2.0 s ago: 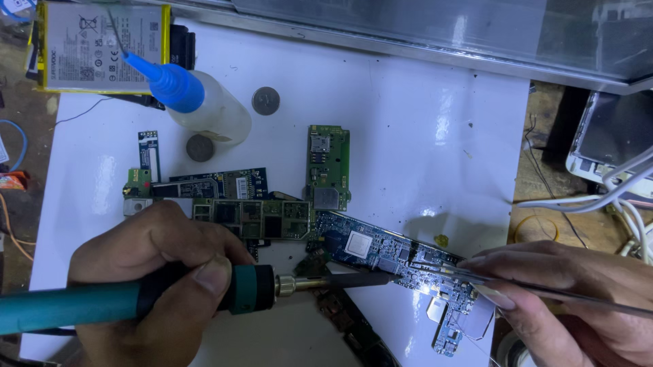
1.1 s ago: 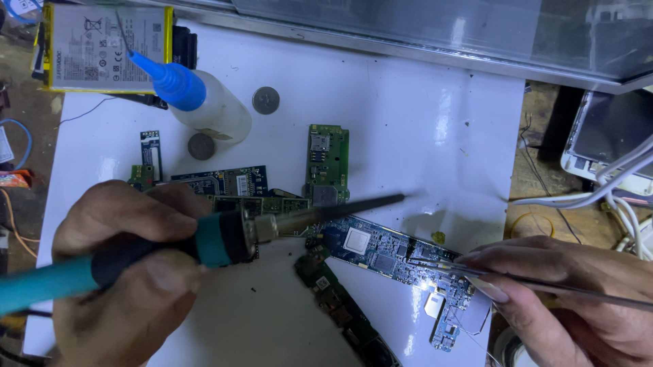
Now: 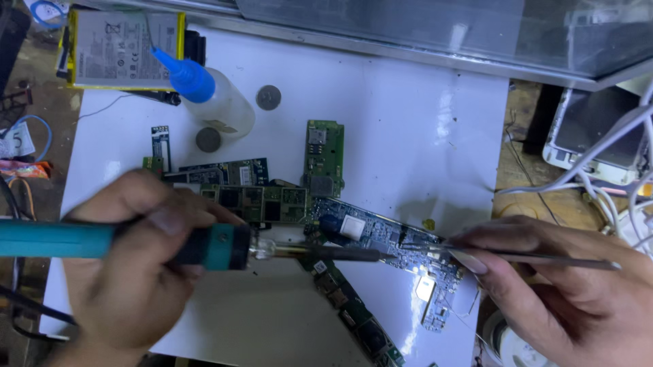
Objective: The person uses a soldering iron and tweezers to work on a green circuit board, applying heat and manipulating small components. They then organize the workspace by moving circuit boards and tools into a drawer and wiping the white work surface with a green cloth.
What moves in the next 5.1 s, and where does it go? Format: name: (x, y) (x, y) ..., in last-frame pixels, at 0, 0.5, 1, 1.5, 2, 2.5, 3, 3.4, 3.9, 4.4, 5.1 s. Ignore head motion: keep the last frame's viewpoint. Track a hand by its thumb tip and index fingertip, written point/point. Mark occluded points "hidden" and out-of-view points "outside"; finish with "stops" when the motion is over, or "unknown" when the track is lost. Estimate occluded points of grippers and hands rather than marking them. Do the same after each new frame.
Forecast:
teal soldering iron: (138, 243) (179, 172) (209, 181) (218, 187) (223, 186) (227, 180) (233, 185) (234, 182) (230, 184) (227, 183) (233, 188)
metal tweezers: (512, 256) (513, 245) (514, 253) (527, 256) (529, 259) (524, 259) (520, 274) (519, 274) (518, 273) (515, 278) (507, 273)
left hand: (168, 207)/(183, 222) (191, 141)/(218, 146) (238, 143)/(242, 172) (247, 150)/(247, 184) (247, 153)/(252, 181) (255, 152)/(254, 183) (255, 163)/(254, 193) (265, 154)/(259, 190) (256, 159)/(256, 189) (256, 159)/(252, 189) (278, 169)/(249, 206)
right hand: (485, 262)/(483, 266) (489, 252)/(489, 258) (488, 256)/(482, 260) (496, 257)/(482, 253) (495, 256)/(479, 252) (496, 258)/(478, 243) (483, 269)/(473, 263) (486, 271)/(477, 267) (488, 273)/(473, 263) (481, 281)/(468, 266) (479, 283)/(466, 269)

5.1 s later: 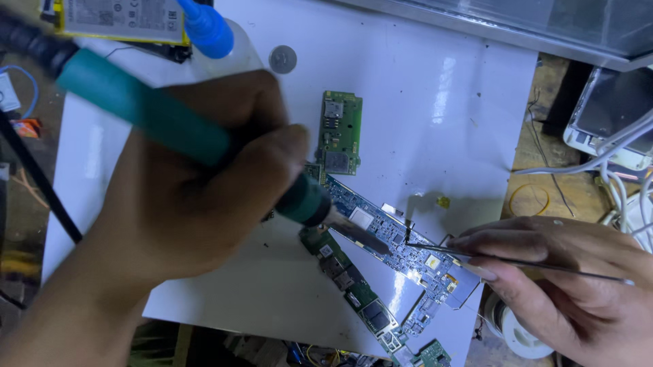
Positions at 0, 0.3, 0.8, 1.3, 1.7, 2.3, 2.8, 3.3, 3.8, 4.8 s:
teal soldering iron: (240, 160) (364, 140) (405, 142) (400, 95) (406, 90) (409, 109) (398, 109) (392, 115) (390, 92) (380, 92)
metal tweezers: (518, 262) (518, 260) (533, 268) (537, 252) (537, 236) stops
left hand: (292, 141)/(257, 182) (435, 147)/(358, 140) (465, 188)/(387, 134) (468, 140)/(379, 105) (485, 120)/(382, 102) (497, 132)/(392, 113) (475, 139)/(385, 105) (457, 156)/(398, 120) (455, 131)/(384, 104) (452, 121)/(383, 102)
right hand: (488, 271)/(475, 257) (488, 265)/(482, 252) (501, 272)/(491, 254) (511, 263)/(490, 252) (518, 250)/(504, 251) (515, 248)/(505, 250) (515, 248)/(498, 249) (514, 247)/(499, 243) (517, 246)/(495, 240) (516, 250)/(501, 249)

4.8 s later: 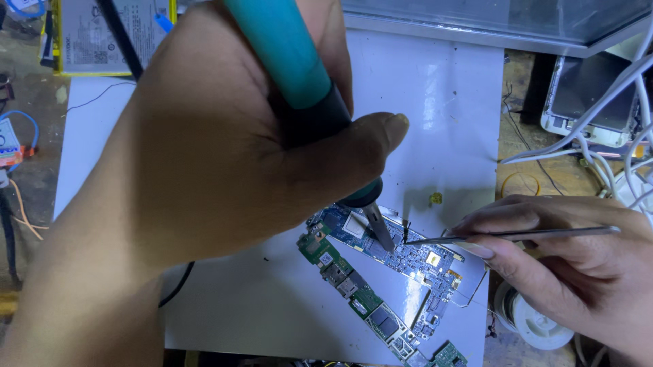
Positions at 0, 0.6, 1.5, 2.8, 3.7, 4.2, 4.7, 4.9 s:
teal soldering iron: (317, 119) (322, 123) (311, 114) (310, 125) (318, 132) (317, 131) (314, 122) (313, 103)
left hand: (387, 136)/(319, 127) (388, 154)/(327, 129) (391, 141)/(316, 120) (378, 176)/(322, 137) (383, 175)/(319, 153) (383, 165)/(318, 142) (380, 156)/(313, 145) (382, 126)/(299, 121)
right hand: (495, 251)/(481, 252) (498, 252)/(478, 247) (497, 250)/(475, 247) (499, 251)/(478, 247) (499, 252)/(478, 246) (501, 252)/(502, 250) (497, 249)/(484, 248) (496, 251)/(492, 258)

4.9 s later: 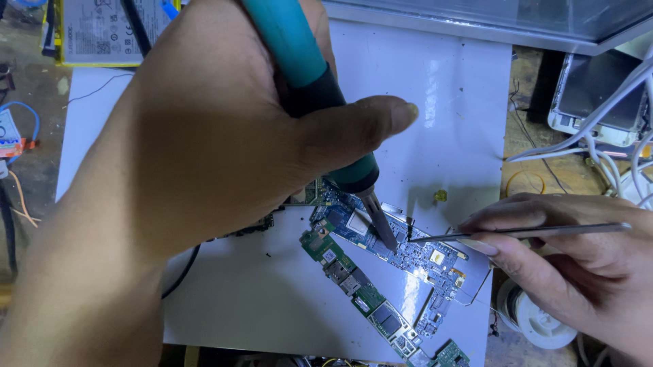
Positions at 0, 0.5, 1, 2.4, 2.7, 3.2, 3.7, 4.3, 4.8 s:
teal soldering iron: (316, 97) (314, 147) (306, 123) (179, 228) (185, 224) (189, 228) (194, 242) (197, 313) (169, 275)
metal tweezers: (519, 232) (522, 232) (523, 234) (516, 227) (509, 227) (511, 227) (509, 226) (502, 222) (501, 215)
left hand: (389, 121)/(302, 116) (374, 195)/(318, 161) (363, 154)/(305, 149) (255, 190)/(217, 207) (256, 189)/(220, 205) (260, 192)/(219, 213) (276, 197)/(220, 223) (304, 293)/(234, 262) (236, 241)/(197, 245)
right hand: (501, 250)/(497, 257) (505, 247)/(494, 247) (505, 251)/(484, 244) (499, 245)/(486, 249) (491, 240)/(477, 241) (493, 241)/(477, 239) (491, 243)/(475, 241) (478, 238)/(500, 250) (485, 230)/(482, 227)

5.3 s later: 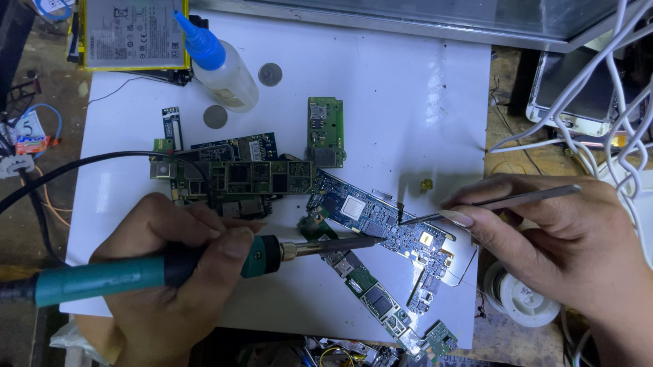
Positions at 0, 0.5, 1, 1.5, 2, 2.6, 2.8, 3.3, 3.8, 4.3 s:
teal soldering iron: (184, 267) (183, 267) (185, 271) (189, 260) (187, 250) (190, 249) (189, 250) (188, 250) (191, 256) (190, 247)
left hand: (234, 230)/(204, 243) (233, 227)/(203, 244) (248, 243)/(212, 245) (247, 230)/(215, 241) (239, 221)/(207, 234) (241, 226)/(212, 233) (237, 221)/(209, 230) (244, 222)/(214, 224) (246, 232)/(217, 232) (245, 225)/(218, 224)
right hand: (473, 220)/(467, 203) (474, 218)/(476, 218) (476, 221)/(473, 216) (476, 217)/(471, 209) (475, 215)/(471, 207) (478, 214)/(468, 199) stops

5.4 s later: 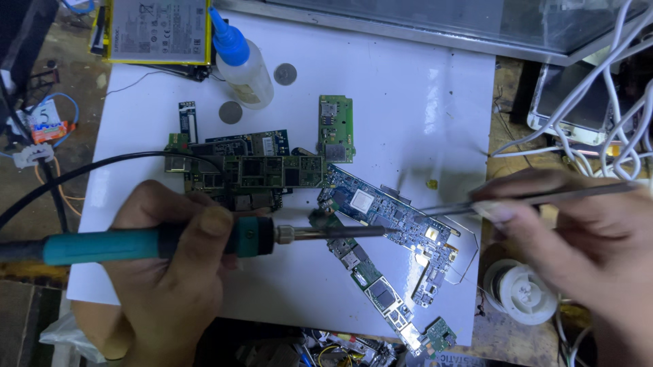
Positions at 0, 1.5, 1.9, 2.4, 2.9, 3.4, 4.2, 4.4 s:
teal soldering iron: (177, 242) (189, 243) (188, 244) (191, 243) (190, 244) (190, 244) (181, 242) (185, 243)
metal tweezers: (527, 201) (548, 176) (541, 174) (538, 169) (526, 176) (538, 176) (532, 210) (515, 211)
small yellow flux lump: (432, 183) (432, 183) (431, 171) (426, 161) (429, 160) (430, 162) (408, 224) (401, 228)
left hand: (219, 213)/(200, 222) (233, 210)/(208, 228) (234, 211)/(208, 229) (238, 212)/(214, 230) (239, 216)/(214, 233) (238, 218)/(211, 227) (230, 205)/(207, 228) (238, 211)/(210, 224)
right hand: (508, 215)/(496, 204) (511, 175)/(518, 169) (502, 176)/(506, 164) (500, 170)/(505, 156) (491, 181)/(494, 161) (502, 169)/(509, 154) (509, 220)/(501, 202) (495, 224)/(483, 209)

